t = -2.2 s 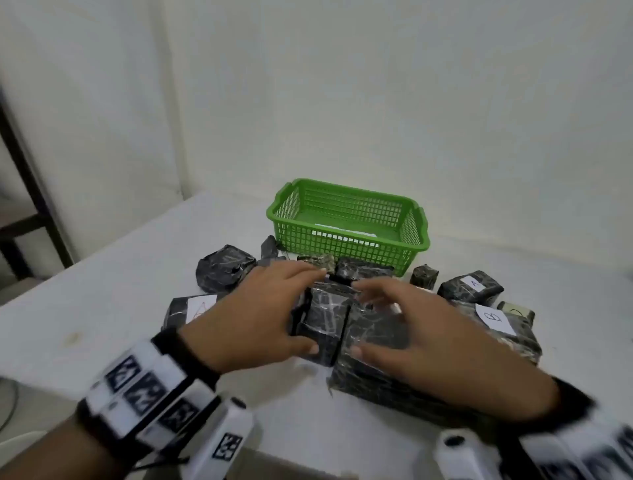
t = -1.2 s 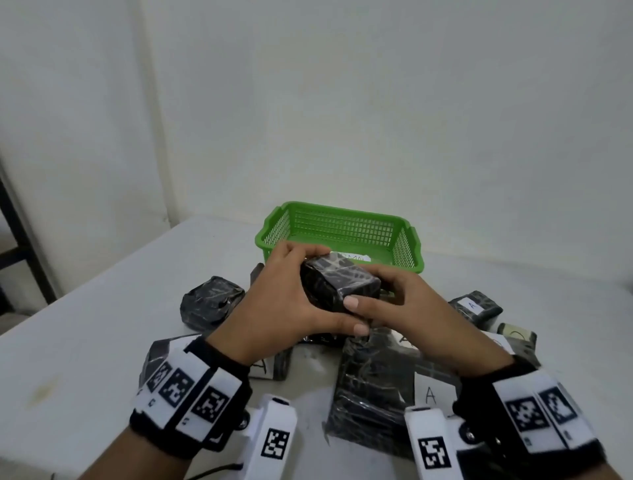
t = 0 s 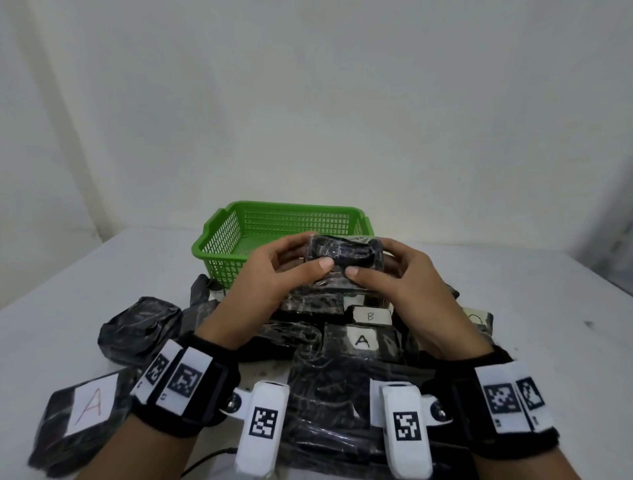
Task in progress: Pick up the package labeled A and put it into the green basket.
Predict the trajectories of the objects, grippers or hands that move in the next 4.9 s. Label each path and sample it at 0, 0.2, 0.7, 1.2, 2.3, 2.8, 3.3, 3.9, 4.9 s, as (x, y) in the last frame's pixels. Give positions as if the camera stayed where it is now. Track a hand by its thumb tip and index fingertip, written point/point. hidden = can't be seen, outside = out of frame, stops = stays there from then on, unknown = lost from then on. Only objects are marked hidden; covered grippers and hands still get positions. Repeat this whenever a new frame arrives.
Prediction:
black wrapped box with black A label: (344, 261) (342, 262) (336, 263) (327, 257) (337, 262) (335, 266) (335, 267) (339, 269) (337, 259)
left hand: (327, 266)/(317, 237) (329, 269)/(318, 241) (321, 272)/(316, 237) (315, 287)/(305, 230) (322, 277)/(310, 238) (327, 286)/(311, 233) (325, 282)/(310, 240) (327, 298)/(315, 238) (321, 302)/(313, 253)
right hand: (348, 272)/(356, 241) (343, 261)/(348, 244) (344, 267)/(352, 236) (345, 255)/(348, 245) (346, 273)/(350, 239) (344, 275)/(350, 243) (345, 282)/(348, 238) (347, 272)/(343, 255) (360, 259)/(331, 261)

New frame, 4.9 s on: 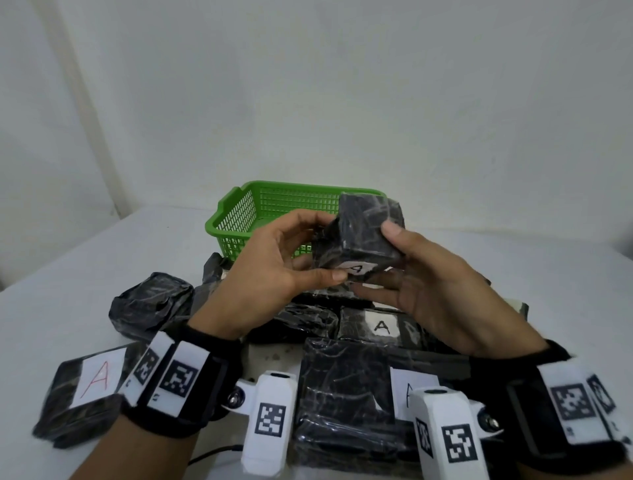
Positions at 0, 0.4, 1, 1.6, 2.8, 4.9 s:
black wrapped box with black A label: (360, 236) (354, 256) (351, 245) (352, 248) (358, 249) (263, 212)
left hand: (340, 282)/(333, 230) (346, 267)/(337, 223) (344, 286)/(325, 214) (342, 275)/(330, 215) (344, 293)/(330, 211) (246, 188)/(238, 197)
right hand: (387, 234)/(352, 239) (368, 243)/(360, 227) (365, 239)/(356, 235) (374, 239)/(351, 247) (370, 242)/(352, 255) (265, 194)/(273, 205)

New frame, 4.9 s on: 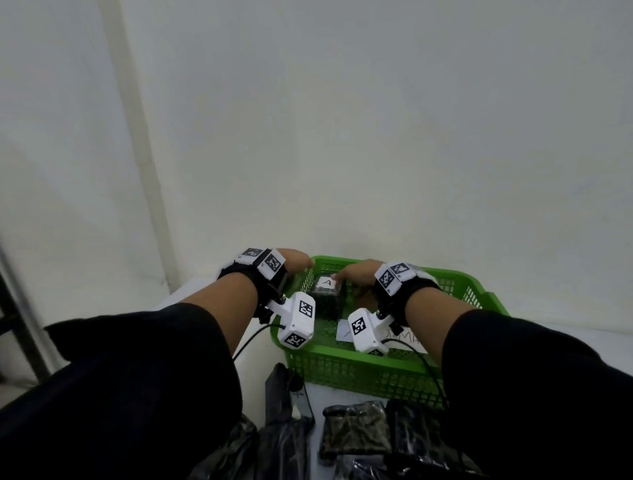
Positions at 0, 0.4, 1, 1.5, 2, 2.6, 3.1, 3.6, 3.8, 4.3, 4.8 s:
black wrapped package with red A label: outside outside outside outside outside (468, 415) (508, 398) (502, 416) (497, 411) (496, 407) (494, 420)
left hand: (310, 268)/(298, 275) (302, 225)/(279, 242) (210, 369)/(203, 313) outside outside (480, 458)/(430, 373) (523, 418)/(484, 365) (512, 446)/(470, 376) (502, 431)/(461, 371) (516, 475)/(460, 360) (513, 449)/(460, 368)
right hand: (331, 276)/(340, 289) (334, 237)/(358, 222) (197, 470)/(259, 327) outside outside/(224, 431) (502, 444)/(485, 379) (556, 420)/(506, 349) (552, 432)/(510, 364) (535, 462)/(505, 370) (545, 459)/(509, 366) (521, 431)/(506, 376)

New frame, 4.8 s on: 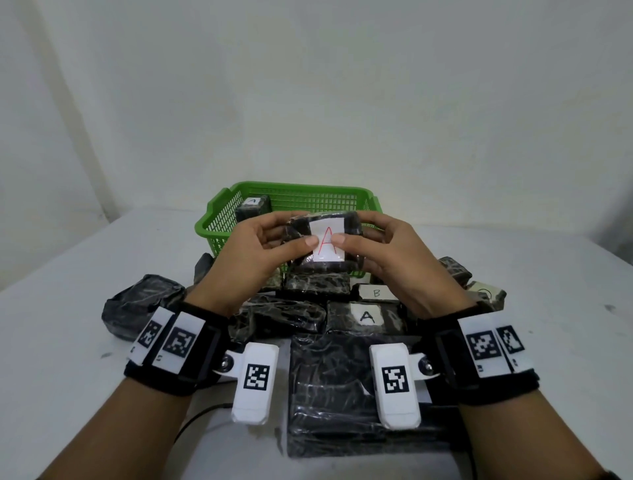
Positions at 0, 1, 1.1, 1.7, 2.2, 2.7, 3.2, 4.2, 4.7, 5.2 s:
left hand: (321, 243)/(310, 217) (310, 251)/(301, 207) (313, 257)/(304, 210) (311, 241)/(307, 215) (306, 252)/(300, 209) (308, 251)/(309, 222) (307, 249)/(304, 215) (311, 246)/(311, 218) (304, 240)/(307, 219) (317, 267)/(297, 205)
right hand: (333, 240)/(340, 220) (336, 230)/(337, 221) (339, 226)/(332, 232) (325, 237)/(333, 220) (327, 244)/(337, 215) (334, 245)/(336, 230) (334, 246)/(338, 211) (324, 252)/(331, 219) (321, 255)/(333, 214) (328, 228)/(328, 221)

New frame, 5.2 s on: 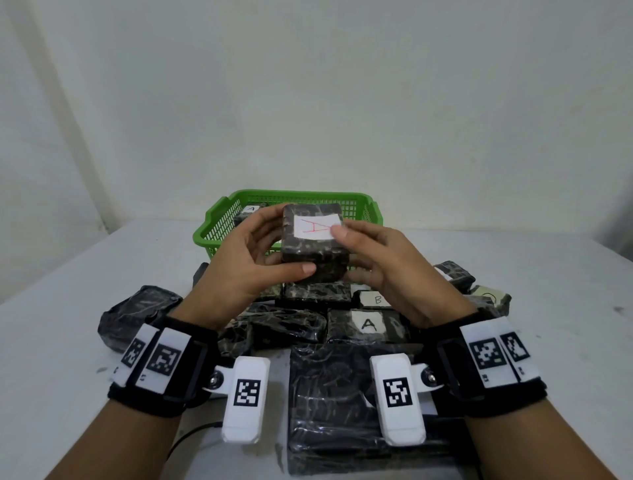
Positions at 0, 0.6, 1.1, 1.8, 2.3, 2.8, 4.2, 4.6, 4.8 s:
black wrapped package with red A label: (315, 240) (313, 248) (318, 253) (316, 247) (322, 226) (321, 230) (282, 217) stops
left hand: (315, 275)/(294, 212) (310, 267)/(302, 219) (315, 256)/(312, 234) (308, 252)/(309, 233) (280, 221)/(300, 213) (292, 227)/(291, 206) unknown
right hand: (325, 235)/(326, 227) (332, 237)/(321, 241) (327, 248)/(331, 232) (322, 245)/(328, 222) (339, 236)/(341, 215) (340, 220)/(338, 219) (290, 212)/(294, 219) (283, 216)/(295, 218) (283, 203)/(299, 211)

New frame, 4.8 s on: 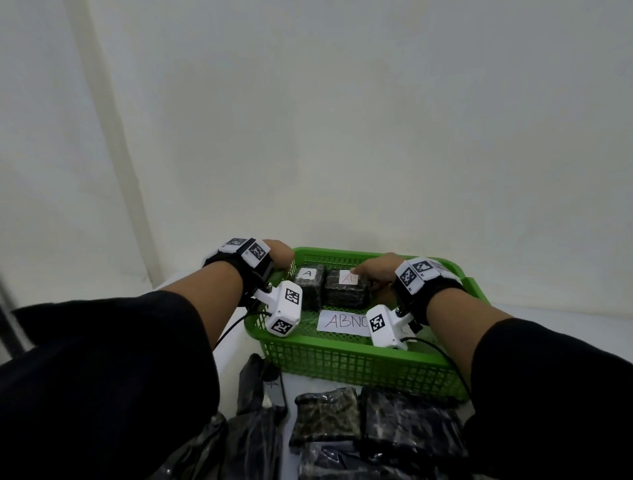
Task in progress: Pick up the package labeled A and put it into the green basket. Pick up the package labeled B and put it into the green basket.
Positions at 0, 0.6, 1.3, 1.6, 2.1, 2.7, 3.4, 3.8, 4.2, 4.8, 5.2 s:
small flat black package with B label: (516, 465) (516, 465) (516, 465) (516, 465) (534, 464) (519, 457) (528, 379) (527, 346) (461, 366) (485, 376) (481, 384)
right hand: (348, 269)/(365, 276) (352, 241)/(385, 208) (493, 378)/(493, 300) (571, 428)/(560, 329) outside/(524, 431) outside/(516, 436) (554, 390)/(535, 365) (529, 362)/(512, 318) (487, 371)/(475, 340) (495, 388)/(486, 340) (490, 401)/(486, 345)

